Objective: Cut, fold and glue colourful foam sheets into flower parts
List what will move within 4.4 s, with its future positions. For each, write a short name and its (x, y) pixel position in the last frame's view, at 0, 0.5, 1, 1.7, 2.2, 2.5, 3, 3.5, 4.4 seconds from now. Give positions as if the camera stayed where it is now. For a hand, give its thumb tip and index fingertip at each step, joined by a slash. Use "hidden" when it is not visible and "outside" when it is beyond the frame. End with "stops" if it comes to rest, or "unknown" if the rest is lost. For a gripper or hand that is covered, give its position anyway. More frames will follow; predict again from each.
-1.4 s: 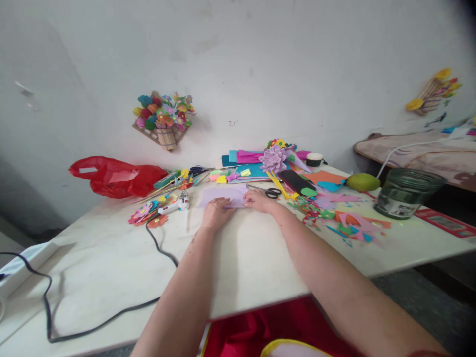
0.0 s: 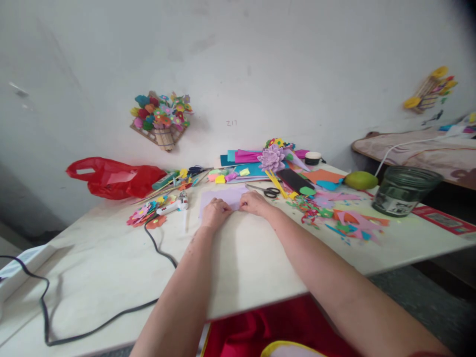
left hand: (230, 211)/(231, 212) (231, 211)/(229, 212) (231, 210)/(228, 211) (230, 208)/(227, 210) (230, 208)/(226, 210) (230, 208)/(228, 208) (230, 207)/(227, 207) (230, 208)/(227, 207) (236, 202)/(237, 197)

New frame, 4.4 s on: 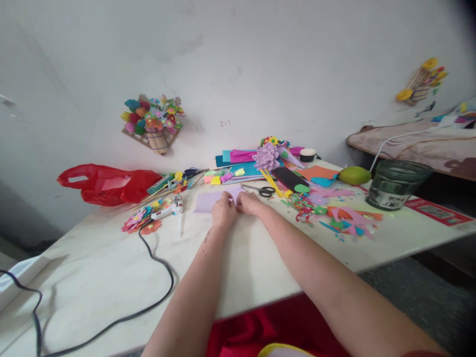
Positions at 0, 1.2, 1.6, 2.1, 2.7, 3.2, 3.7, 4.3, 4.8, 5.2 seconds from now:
left hand: (231, 203)/(232, 198) (233, 208)/(233, 204) (233, 207)/(230, 204) (234, 207)/(232, 205) (234, 207)/(232, 205) (237, 207)/(233, 204) (236, 207)/(230, 201) (225, 209)/(216, 203) (219, 206)/(209, 203) (219, 202)/(218, 200)

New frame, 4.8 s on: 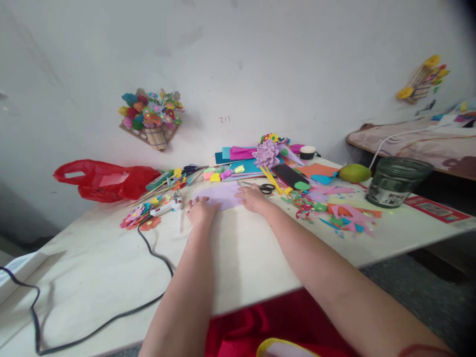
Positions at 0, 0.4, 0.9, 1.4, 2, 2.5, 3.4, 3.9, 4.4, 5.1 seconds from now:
lavender craft sheet: (219, 198) (229, 193) stops
left hand: (219, 203)/(209, 200) (219, 198)/(218, 196) (221, 204)/(218, 206) (222, 212)/(219, 211) (220, 212)/(217, 211) (218, 210)/(214, 211) (215, 212)/(212, 212) (212, 211)/(209, 201) (212, 207)/(211, 208) (216, 212)/(213, 217)
right hand: (240, 201)/(234, 197) (234, 206)/(229, 204) (234, 205)/(231, 206) (232, 207)/(231, 207) (230, 207)/(230, 206) (229, 206)/(232, 206) (228, 205)/(229, 197) (228, 205)/(222, 198) stops

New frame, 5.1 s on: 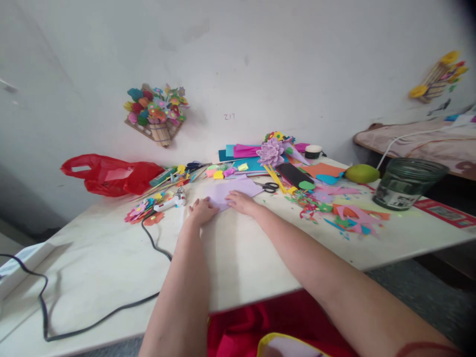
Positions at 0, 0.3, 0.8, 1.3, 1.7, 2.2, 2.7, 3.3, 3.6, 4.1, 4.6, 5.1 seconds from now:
left hand: (219, 209)/(215, 214) (218, 210)/(214, 215) (219, 209)/(209, 198) (221, 208)/(211, 198) (222, 208)/(211, 197) (228, 204)/(217, 197) (222, 207)/(215, 199) (218, 206)/(213, 198) (215, 204)/(211, 197) (223, 204)/(219, 198) unknown
right hand: (228, 203)/(225, 199) (228, 204)/(224, 198) (222, 217)/(216, 208) (220, 215)/(218, 204) (232, 203)/(230, 195) (230, 203)/(228, 196) (243, 197)/(240, 191) (249, 195)/(251, 192) (250, 197)/(251, 196) (242, 203)/(243, 200) (249, 200)/(251, 191) (247, 200)/(241, 196)

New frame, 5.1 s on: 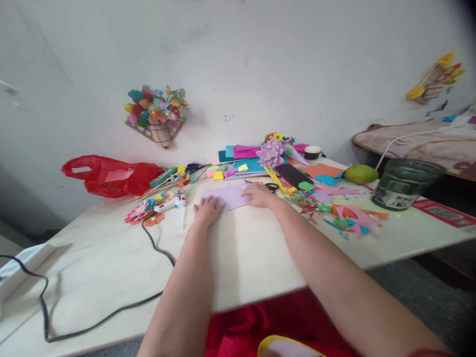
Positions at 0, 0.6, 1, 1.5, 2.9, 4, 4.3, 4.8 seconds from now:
left hand: (223, 204)/(219, 198) (222, 204)/(219, 199) (228, 206)/(222, 197) (228, 208)/(227, 208) (227, 206)/(226, 208) (228, 206)/(222, 207) stops
right hand: (247, 200)/(242, 197) (252, 203)/(241, 200) (246, 198)/(241, 198) (241, 202)/(238, 201) (233, 204)/(238, 204) (232, 204)/(239, 203) (236, 203)/(241, 203) (245, 201)/(250, 199)

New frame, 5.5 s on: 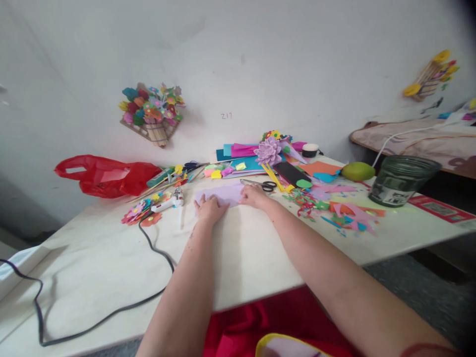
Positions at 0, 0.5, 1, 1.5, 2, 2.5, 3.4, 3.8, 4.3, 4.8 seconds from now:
right hand: (238, 202)/(243, 201) (245, 200)/(247, 198) (247, 200)/(251, 198) (248, 198)/(252, 195) (241, 196)/(242, 194) (234, 200)/(236, 191) (237, 196)/(235, 187) (233, 201)/(231, 194) unknown

